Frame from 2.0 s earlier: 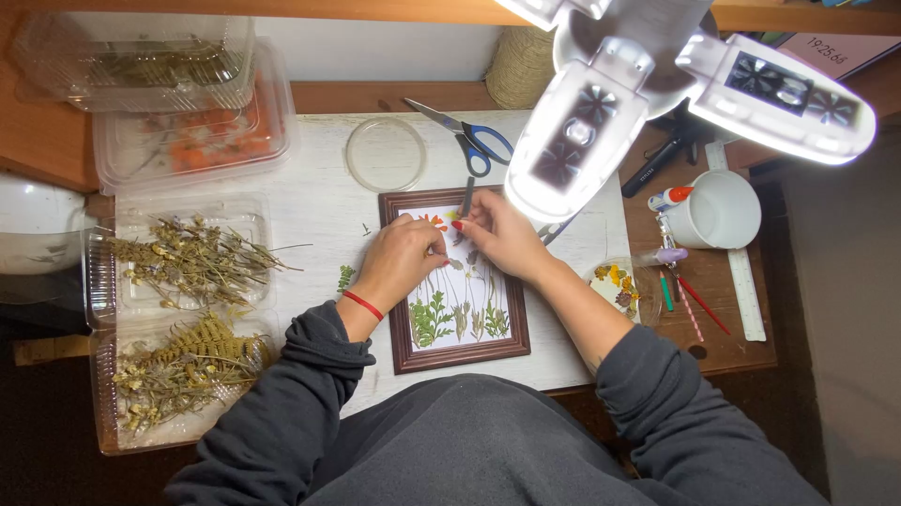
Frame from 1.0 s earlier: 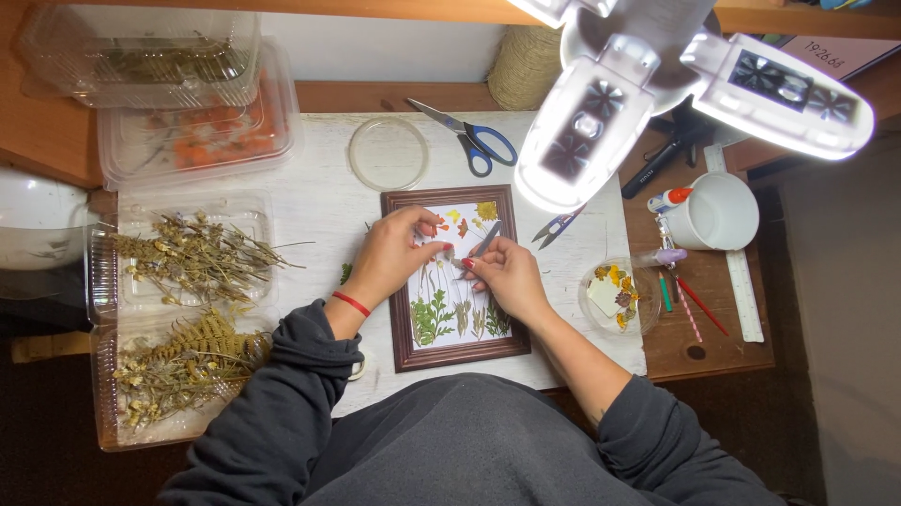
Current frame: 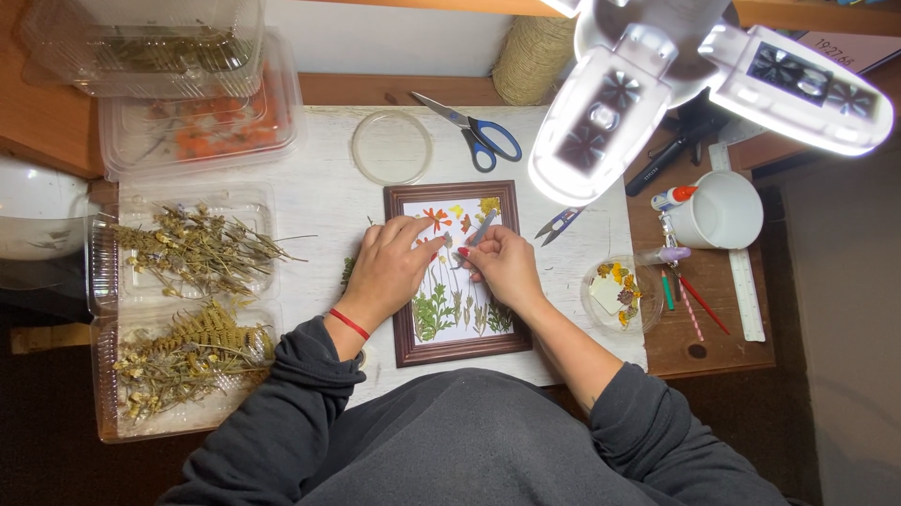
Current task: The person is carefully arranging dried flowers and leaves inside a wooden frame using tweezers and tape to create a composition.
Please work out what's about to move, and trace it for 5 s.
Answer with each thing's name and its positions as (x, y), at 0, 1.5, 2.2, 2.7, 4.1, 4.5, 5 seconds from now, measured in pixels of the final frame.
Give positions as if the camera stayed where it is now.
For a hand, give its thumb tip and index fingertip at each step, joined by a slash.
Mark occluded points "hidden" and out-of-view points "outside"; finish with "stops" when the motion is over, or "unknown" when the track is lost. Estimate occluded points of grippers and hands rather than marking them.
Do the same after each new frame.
metal tweezers: (479, 235) (476, 236) (505, 244) (512, 245) (522, 250) stops
left hand: (427, 257)/(442, 242) (441, 277)/(446, 237) (447, 281)/(448, 239) (451, 287)/(448, 241) (448, 293)/(438, 239) (455, 364)/(459, 316) (426, 364)/(427, 317)
right hand: (464, 249)/(470, 245) (461, 250)/(468, 247) (492, 261)/(496, 251) (499, 263)/(502, 253) (507, 267)/(510, 257) (512, 259)/(516, 257) (512, 266)/(515, 264)

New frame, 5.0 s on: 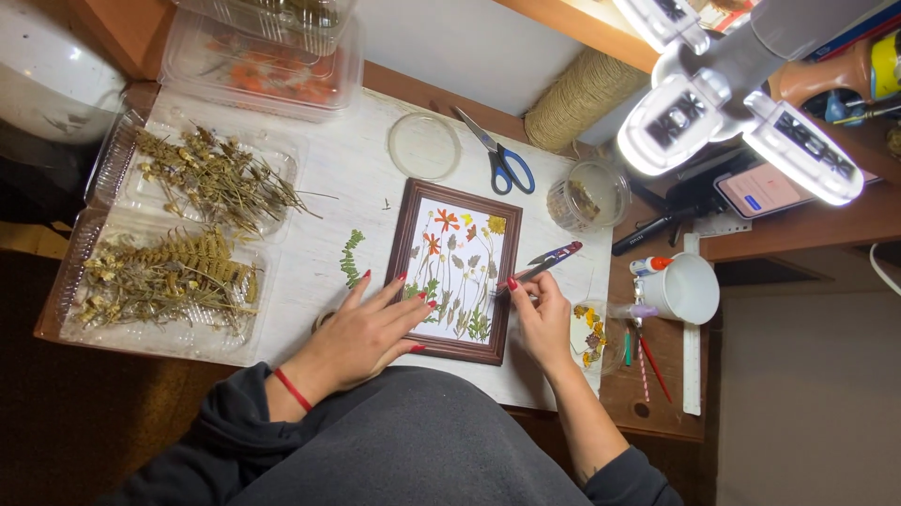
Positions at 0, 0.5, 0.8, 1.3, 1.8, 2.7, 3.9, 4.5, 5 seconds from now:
metal tweezers: (524, 275) (482, 240) (486, 238) (490, 285) (463, 250) (448, 243) (490, 260) (472, 195) (465, 196)
green lobed pressed leaf: (425, 297) (425, 297) (425, 297) (425, 297) (425, 297) (370, 305) (363, 261) stops
left hand: (415, 350)/(429, 306) (413, 356)/(426, 312) (412, 358)/(425, 311) (378, 348)/(389, 309) (381, 352)/(394, 318) (366, 300)/(367, 281) (395, 321)/(399, 297) (421, 329)/(418, 292) (417, 324)/(412, 283)
right hand: (514, 285)/(516, 285) (470, 252)/(480, 250) (476, 247)/(484, 248) (477, 300)/(484, 297) (453, 265)/(463, 263) (439, 261)/(441, 254) (479, 274)/(485, 274) (463, 213)/(472, 212) (454, 210)/(463, 213)

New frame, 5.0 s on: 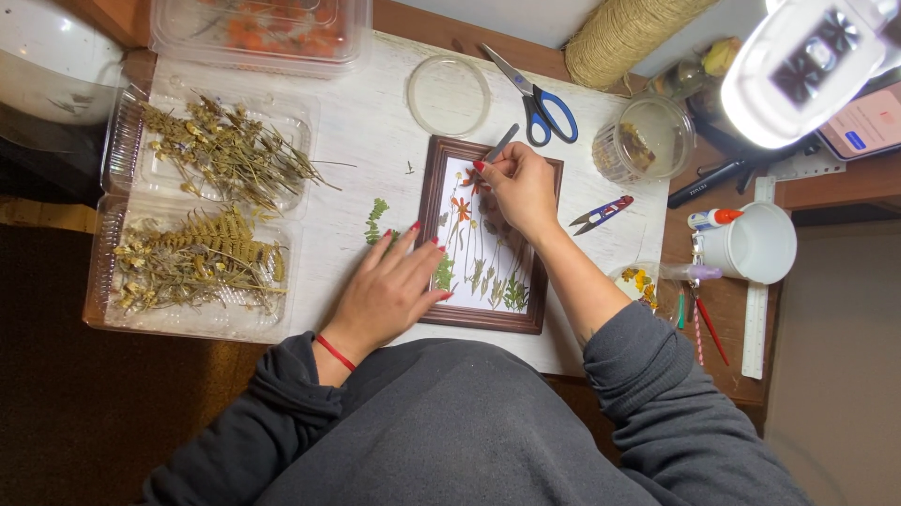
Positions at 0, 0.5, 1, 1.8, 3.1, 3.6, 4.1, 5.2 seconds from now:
metal tweezers: (496, 150) (491, 151) (487, 150) (488, 151) (500, 175) (495, 177) (494, 163) (483, 154)
left hand: (447, 296)/(439, 252) (441, 300)/(440, 255) (450, 307)/(447, 257) (451, 310)/(448, 258) (458, 324)/(458, 268) stops
right hand: (483, 166)/(493, 170) (478, 170)/(487, 172) (476, 167)/(486, 172) (474, 165)/(484, 173) (491, 195)/(497, 190) (487, 194)/(497, 191) (485, 182)/(492, 179) (480, 174)/(488, 175)

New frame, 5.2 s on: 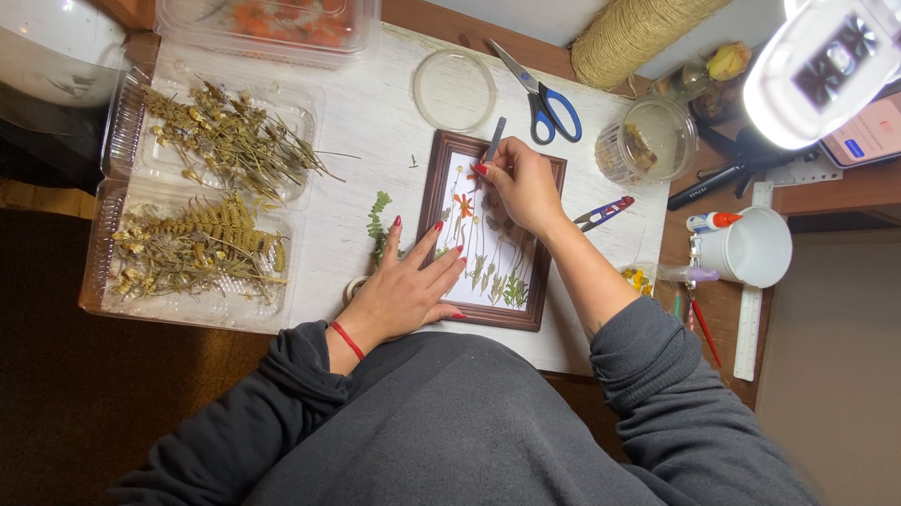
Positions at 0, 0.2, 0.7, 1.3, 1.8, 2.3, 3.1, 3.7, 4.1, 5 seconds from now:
metal tweezers: (491, 148) (491, 148) (494, 150) (490, 151) (488, 152) (491, 151) (537, 138) (549, 151) (565, 196) (554, 291)
small white tape roll: (355, 288) (355, 288) (355, 288) (355, 288) (355, 288) (355, 288) (355, 288) (355, 288) (355, 288) (382, 308)
left hand: (459, 317)/(460, 260) (460, 319)/(458, 262) (462, 324)/(452, 261) (460, 324)/(452, 261) (460, 324)/(452, 261) (460, 323)/(453, 261) (463, 327)/(458, 264) (432, 304)/(424, 241) (355, 247)/(355, 227) (394, 320)/(377, 296)
right hand: (487, 167)/(495, 169) (484, 168)/(493, 168) (487, 172)/(497, 170) (486, 173)/(492, 170) (482, 173)/(488, 166) (487, 173)/(495, 173) (526, 152)/(535, 154) (535, 167)/(541, 163) (548, 211)/(551, 206) (543, 301)/(537, 294)

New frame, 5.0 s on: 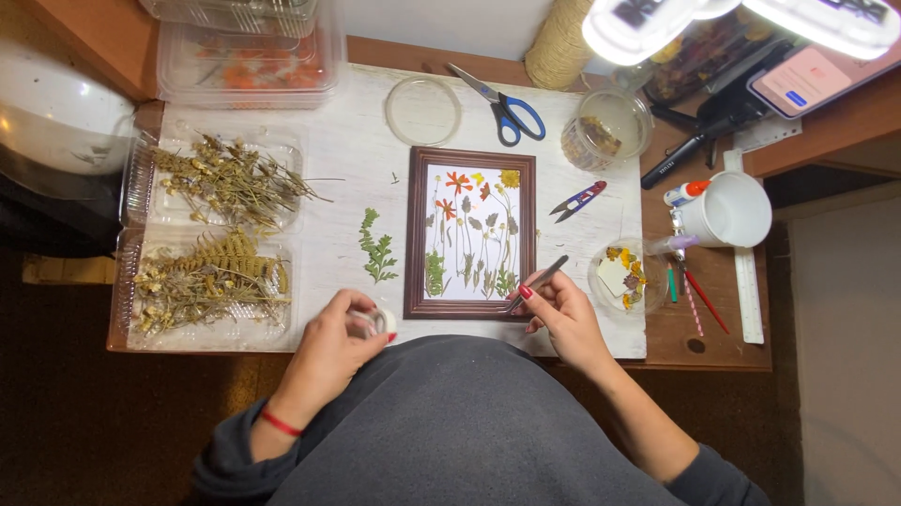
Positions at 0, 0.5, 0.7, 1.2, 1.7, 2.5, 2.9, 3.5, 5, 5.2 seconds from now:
metal tweezers: (538, 282) (584, 315) (582, 320) (539, 399) (548, 391) (549, 351) (600, 270) (586, 272) (629, 328) (629, 328)
small white tape roll: (379, 325) (422, 388) (434, 392) (467, 373) (470, 374) (471, 365) (465, 351) (454, 341) (448, 328) (455, 330)
purple and red thread snips: (579, 201) (579, 201) (579, 201) (579, 201) (579, 201) (579, 201) (579, 201) (579, 201) (586, 221) (559, 272)
left hand: (390, 333)/(372, 314) (421, 414)/(428, 372) (429, 413)/(443, 375) (467, 399)/(482, 343) (473, 401)/(482, 350) (474, 383)/(478, 349) (462, 364)/(469, 338) (458, 360)/(459, 325) (453, 347)/(457, 312) (463, 349)/(463, 316)
right hand: (528, 293)/(523, 288) (545, 301)/(533, 301) (530, 314)/(514, 304) (488, 387)/(482, 357) (491, 394)/(486, 373) (487, 367)/(489, 351) (568, 307)/(574, 296) (551, 304)/(563, 297) (593, 220)/(575, 198) (562, 266)/(536, 262)

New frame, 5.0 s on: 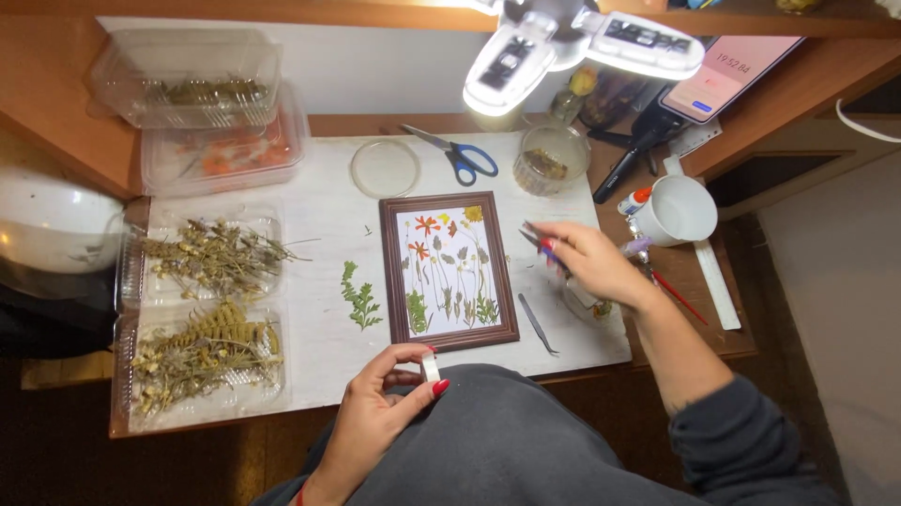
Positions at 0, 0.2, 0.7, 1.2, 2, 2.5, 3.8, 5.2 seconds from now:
purple and red thread snips: (545, 247) (525, 299) (461, 352) (456, 354) (455, 356) (454, 356) (441, 350) (540, 215)
left hand: (435, 387)/(435, 352) (443, 387)/(439, 355) (444, 394)/(439, 359) (441, 393)/(436, 356) (446, 397)/(440, 357) (447, 396)/(441, 359) (446, 390)/(441, 350) (369, 364)/(345, 327)
right hand: (551, 245)/(532, 228) (526, 293)/(505, 293) (462, 359)/(470, 346) (453, 365)/(457, 343) (455, 365)/(468, 338) (453, 367)/(464, 336) (445, 357)/(464, 333) (540, 229)/(546, 211)

